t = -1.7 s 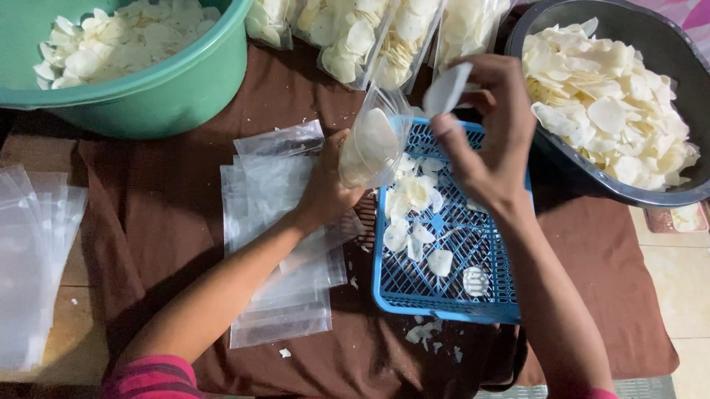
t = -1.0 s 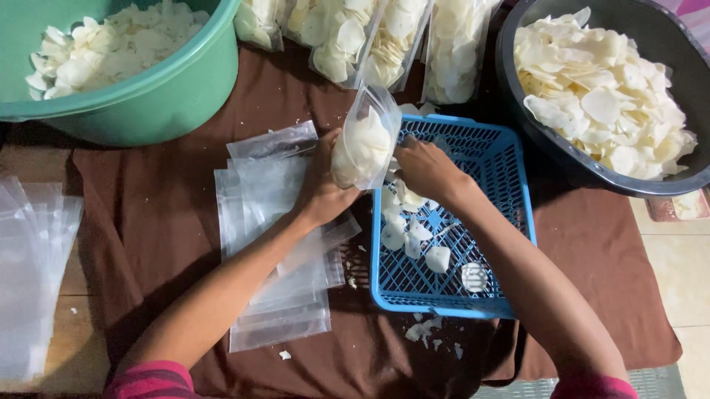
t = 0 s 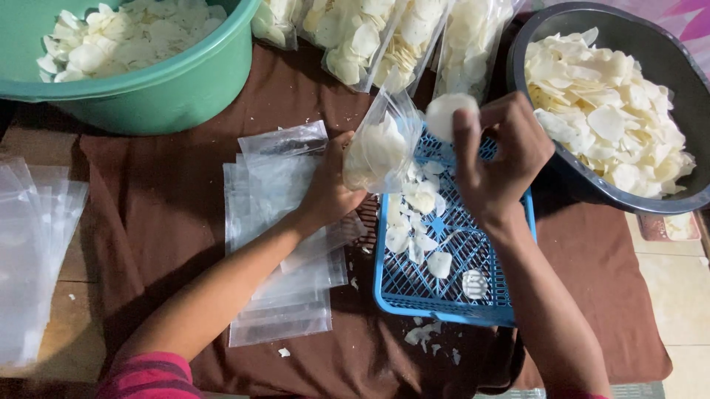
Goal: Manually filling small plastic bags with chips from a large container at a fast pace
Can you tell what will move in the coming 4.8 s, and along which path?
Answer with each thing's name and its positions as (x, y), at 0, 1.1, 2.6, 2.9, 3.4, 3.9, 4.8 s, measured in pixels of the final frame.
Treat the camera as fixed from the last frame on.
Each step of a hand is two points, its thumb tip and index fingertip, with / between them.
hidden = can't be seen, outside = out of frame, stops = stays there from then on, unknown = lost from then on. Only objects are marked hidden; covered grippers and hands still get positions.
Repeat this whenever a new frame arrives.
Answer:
clear plastic bag of chips: (380, 145) (381, 145) (392, 161) (398, 158) (376, 147) (387, 149) (385, 147)
left hand: (373, 182)/(359, 130) (388, 178)/(362, 127) (371, 188)/(361, 131) (374, 189)/(357, 131) (380, 180)/(357, 132) stops
right hand: (459, 109)/(470, 131) (431, 157)/(429, 156) (414, 161)/(412, 166) (489, 99)/(464, 98) (420, 169)/(406, 168) (489, 216)/(486, 201) (455, 231)/(448, 224)

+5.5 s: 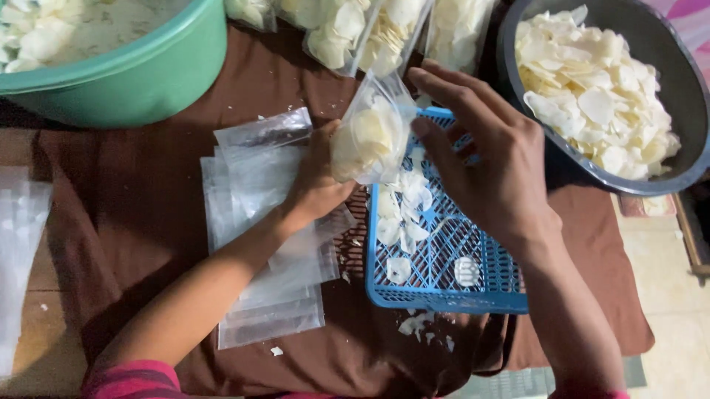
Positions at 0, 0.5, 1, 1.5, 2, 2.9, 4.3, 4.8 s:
clear plastic bag of chips: (372, 134) (372, 131) (374, 130) (376, 129) (373, 129) (365, 121) stops
white chip: (398, 269) (398, 269) (405, 268) (436, 138) hidden hidden hidden hidden
white chip: (467, 272) (466, 265) (462, 225) (453, 135) hidden hidden hidden hidden
right hand: (415, 121)/(415, 74) (468, 274)/(469, 252) (408, 270)/(392, 258) (439, 156)/(437, 129) (409, 103)/(430, 84) (401, 216)/(400, 202) (376, 223)/(381, 200) (386, 213)/(381, 193)

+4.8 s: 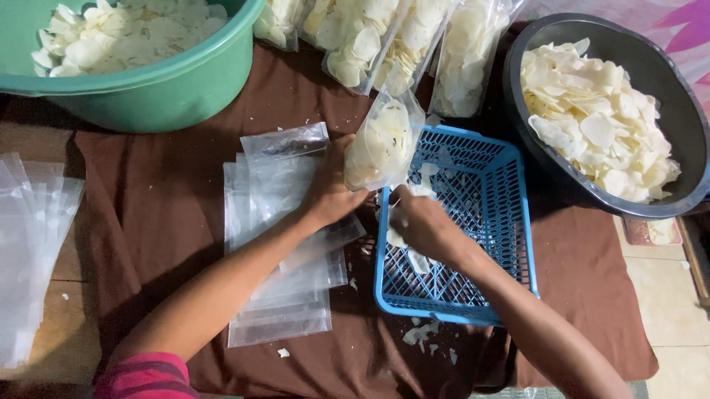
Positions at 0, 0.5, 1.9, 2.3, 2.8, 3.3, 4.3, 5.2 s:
clear plastic bag of chips: (383, 141) (378, 142) (369, 136) (363, 133) (380, 135) (377, 135) (386, 139) (396, 149)
left hand: (375, 179)/(360, 137) (371, 182)/(357, 138) (394, 180)/(361, 94) (387, 172)/(346, 98) (402, 172)/(370, 93) (395, 179)/(364, 99) (394, 183)/(382, 111) (402, 195)/(386, 117)
right hand: (395, 226)/(391, 207) (407, 89)/(425, 49) (326, 266)/(302, 245) (354, 271)/(323, 253) (444, 205)/(434, 197) (413, 212)/(429, 192) (418, 229)/(432, 205) (470, 80)/(464, 86)

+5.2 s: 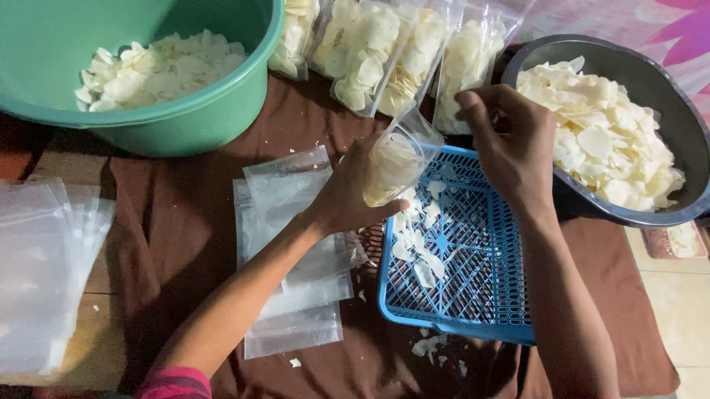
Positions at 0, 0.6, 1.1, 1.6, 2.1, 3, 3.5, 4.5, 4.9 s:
clear plastic bag of chips: (399, 163) (390, 156) (394, 156) (395, 157) (396, 157) (387, 153) (370, 156) (396, 148) (420, 152)
left hand: (407, 207)/(388, 134) (398, 201)/(379, 134) (402, 201)/(385, 135) (402, 201)/(385, 134) (404, 202)/(387, 134) (396, 192)/(373, 130) (385, 202)/(361, 142) (396, 191)/(387, 133) (499, 205)/(447, 83)
right hand: (462, 97)/(458, 102) (394, 201)/(408, 191) (419, 191)/(417, 190) (420, 205)/(420, 202) (407, 218)/(414, 209) (447, 114)/(442, 109) (417, 174)/(414, 173) (470, 223)/(464, 209) (553, 214)/(543, 196)

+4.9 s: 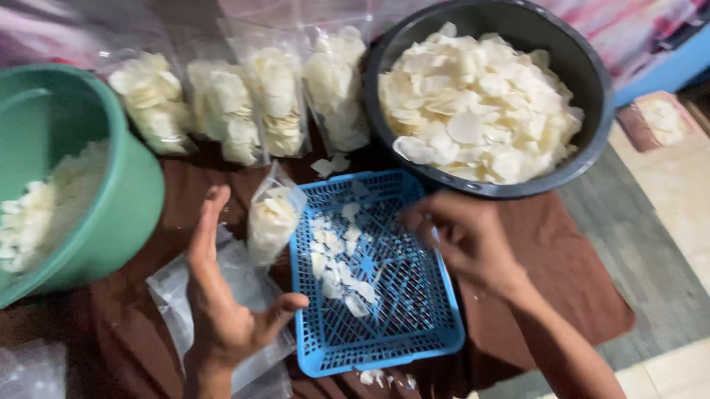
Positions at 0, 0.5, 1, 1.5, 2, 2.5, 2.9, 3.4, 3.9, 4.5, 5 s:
handful of chips: hidden hidden (463, 127) (465, 118) (472, 94) (475, 60) (417, 163) (386, 254) (398, 264) stops
left hand: (310, 302)/(208, 206) (441, 119)/(414, 107) (460, 91)/(404, 82) (471, 87)/(418, 91) (477, 57)/(444, 77) (485, 16)/(452, 38) (421, 131)/(400, 125) (374, 236)/(361, 220) (457, 145)/(432, 108) (442, 62)/(405, 83) (441, 64)/(426, 92)
right hand: (422, 234)/(406, 221) (442, 164)/(480, 92) (471, 78)/(521, 76) (471, 81)/(500, 90) (485, 58)/(495, 68) (500, 11)/(494, 24) (440, 119)/(439, 104) (403, 215)/(397, 203) (525, 114)/(555, 111) (493, 54)/(506, 73) (475, 57)/(497, 74)

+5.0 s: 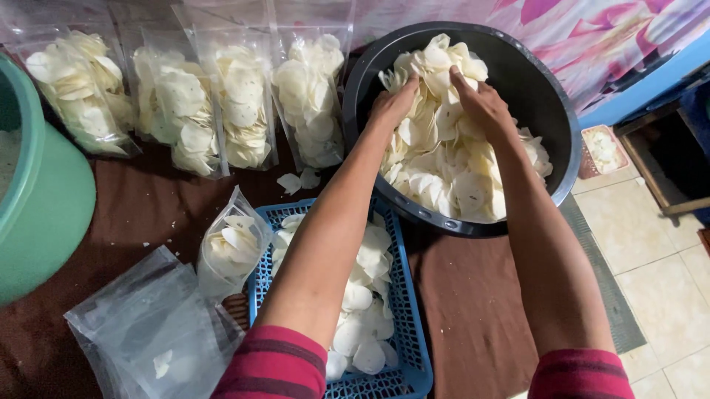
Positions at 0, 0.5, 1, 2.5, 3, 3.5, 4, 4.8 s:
handful of chips: (436, 89) (447, 81) (470, 41) (352, 318) (352, 318) (352, 318) (352, 318) hidden
handful of chips: hidden hidden hidden (496, 168) (471, 166) (488, 148) (498, 135) (362, 324)
left hand: (415, 75)/(399, 102) (435, 57)/(433, 96) (466, 8)/(458, 65) (496, 166)/(446, 161) (468, 116)/(410, 139) (477, 96)/(450, 120) (491, 67)/(489, 110) (355, 260)/(346, 215)
right hand: (452, 71)/(473, 90) (464, 56)/(456, 69) (504, 7)/(487, 12) (510, 143)/(554, 144) (480, 135)/(532, 140) (511, 120)/(506, 119) (531, 94)/(515, 77) (391, 264)/(399, 226)

